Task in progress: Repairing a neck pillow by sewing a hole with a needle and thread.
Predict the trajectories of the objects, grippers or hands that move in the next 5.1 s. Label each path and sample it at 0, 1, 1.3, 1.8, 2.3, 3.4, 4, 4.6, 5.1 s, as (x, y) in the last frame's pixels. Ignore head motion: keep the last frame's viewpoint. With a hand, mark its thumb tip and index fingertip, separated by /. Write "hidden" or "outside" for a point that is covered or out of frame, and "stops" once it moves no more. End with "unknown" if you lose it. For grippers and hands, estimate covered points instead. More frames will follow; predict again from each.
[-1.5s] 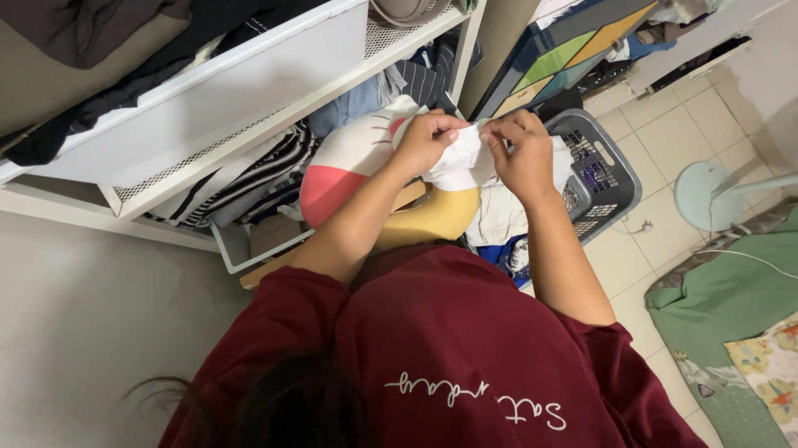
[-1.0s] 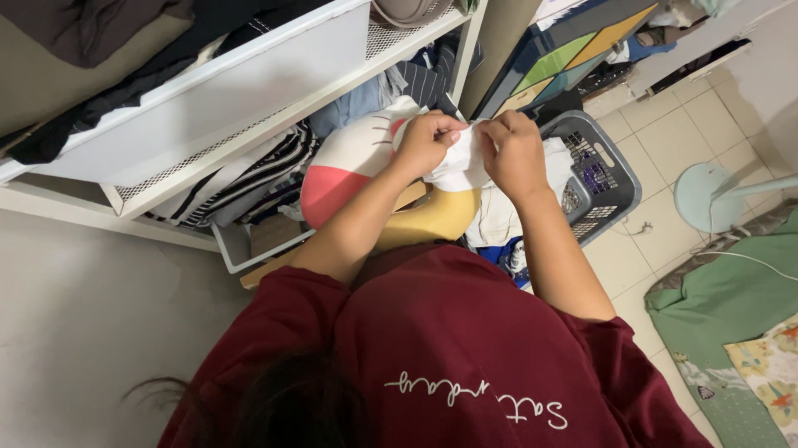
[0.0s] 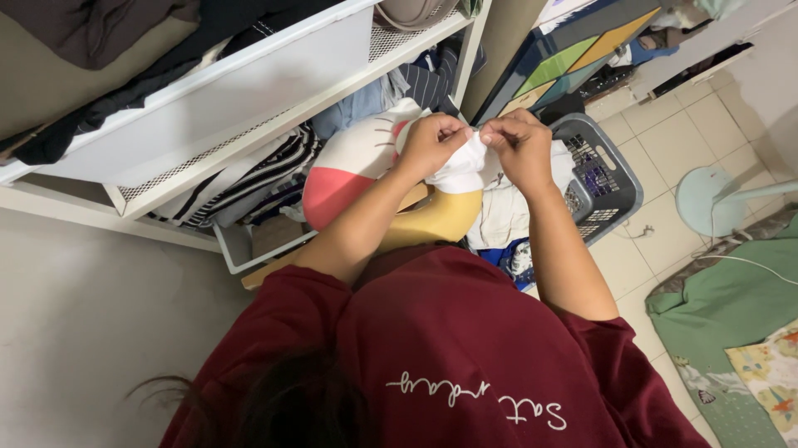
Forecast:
sewing needle with thread: (478, 129) (474, 131) (536, 108) (584, 103) (481, 127) (467, 128) (474, 128) (472, 127) (538, 108)
right hand: (484, 136)/(485, 129) (482, 136)/(479, 136) (552, 93)/(556, 100) (588, 89)/(593, 90) (484, 138)/(488, 135) (477, 137)/(473, 131) (478, 135)/(480, 125) (474, 135)/(477, 122) (546, 98)/(550, 103)

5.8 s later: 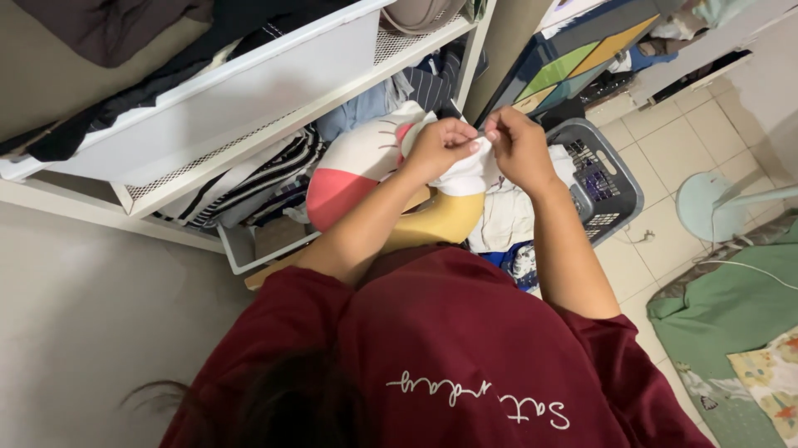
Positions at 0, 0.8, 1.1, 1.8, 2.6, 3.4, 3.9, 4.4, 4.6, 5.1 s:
sewing needle with thread: (484, 131) (483, 128) (480, 128) (477, 131) (476, 134) (487, 126) (578, 105) (482, 133) (486, 131) (518, 133)
left hand: (477, 146)/(475, 136) (473, 138)/(474, 133) (472, 139)/(474, 134) (473, 138)/(473, 135) (471, 141)/(472, 137) (470, 137)/(469, 135) (467, 130)/(467, 127) (476, 139)/(476, 135) (470, 148)/(466, 142) (467, 141)/(469, 133)
right hand: (491, 130)/(494, 127) (490, 136)/(493, 131) (490, 135)/(489, 132) (482, 138)/(482, 131) (480, 138)/(483, 134) (487, 124)/(492, 128) (592, 100)/(584, 106) (485, 131)/(491, 126) (490, 134)/(493, 129) (528, 123)/(532, 123)

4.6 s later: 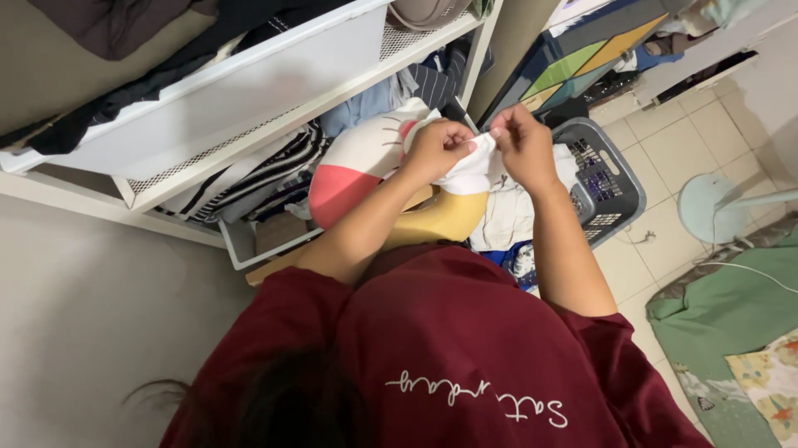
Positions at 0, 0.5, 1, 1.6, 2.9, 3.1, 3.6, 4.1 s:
sewing needle with thread: (491, 129) (524, 131) (486, 129) (481, 133) (480, 134) (475, 136) (565, 109) (485, 134)
right hand: (495, 132)/(499, 128) (534, 122)/(539, 122) (492, 138)/(494, 131) (489, 141)/(488, 136) (483, 140)/(487, 127) (482, 140)/(483, 135) (574, 103)/(571, 110) (489, 143)/(494, 139)

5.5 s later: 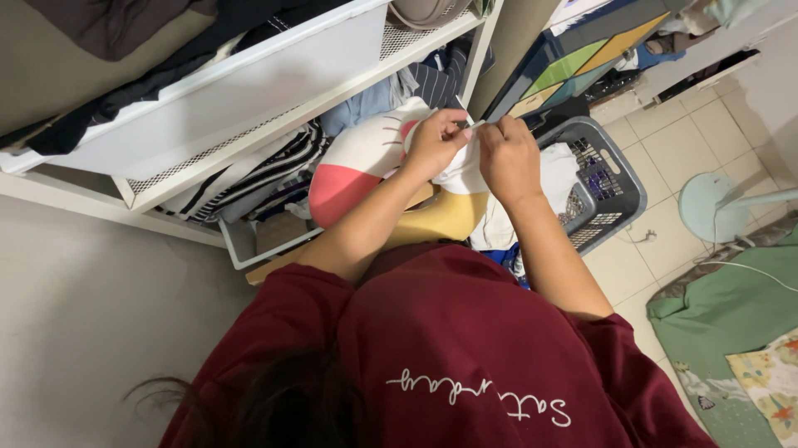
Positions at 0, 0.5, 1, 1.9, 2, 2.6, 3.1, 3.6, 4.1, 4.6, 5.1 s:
sewing needle with thread: (476, 128) (473, 130) (476, 131) (478, 131) (474, 136) (544, 107) (485, 131) (488, 128) (484, 129) stops
left hand: (469, 132)/(466, 117) (466, 136)/(465, 109) (467, 134)/(459, 104) (470, 134)/(457, 106) (470, 135)/(458, 108) (463, 131)/(450, 113) (471, 145)/(467, 125) (468, 142)/(470, 137) stops
right hand: (482, 137)/(481, 130) (480, 139)/(477, 132) (480, 138)/(482, 127) (478, 137)/(480, 130) (473, 140)/(480, 128) (547, 103)/(550, 108) (490, 134)/(492, 129) (500, 133)/(502, 129) (492, 137)/(492, 133) stops

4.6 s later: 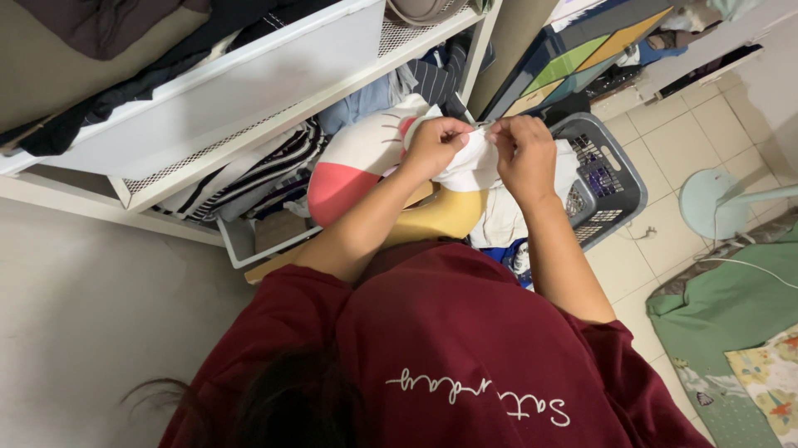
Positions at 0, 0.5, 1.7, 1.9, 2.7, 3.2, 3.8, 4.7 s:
sewing needle with thread: (486, 126) (481, 127) (478, 133) (477, 132) (514, 130) (487, 123) (493, 132) (491, 130)
left hand: (469, 137)/(471, 131) (470, 139)/(471, 132) (471, 138)/(469, 136) (472, 136)/(469, 135) (455, 124)/(455, 125) (472, 131)/(468, 130) (469, 152)/(463, 145) (468, 142)/(468, 139)
right hand: (495, 134)/(496, 131) (492, 132)/(490, 130) (478, 142)/(491, 121) (482, 140)/(491, 126) (512, 127)/(517, 134) (498, 125)/(505, 124) (497, 132)/(500, 131) (499, 137)/(503, 136)

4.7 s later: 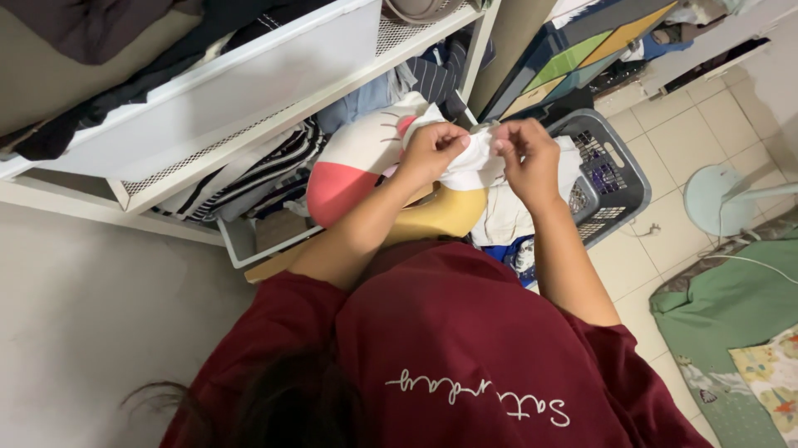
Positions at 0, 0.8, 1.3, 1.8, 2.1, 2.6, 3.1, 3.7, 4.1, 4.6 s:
sewing needle with thread: (491, 129) (487, 129) (487, 129) (484, 129) (475, 130) (477, 130) (471, 129) (537, 112) (482, 136) (471, 143)
right hand: (499, 136)/(503, 135) (496, 139)/(490, 134) (494, 140)/(489, 132) (493, 142)/(485, 131) (484, 138)/(479, 131) (486, 131)/(484, 124) (477, 136)/(476, 128) (536, 107)/(540, 111) (491, 146)/(488, 141) (475, 148)/(479, 144)

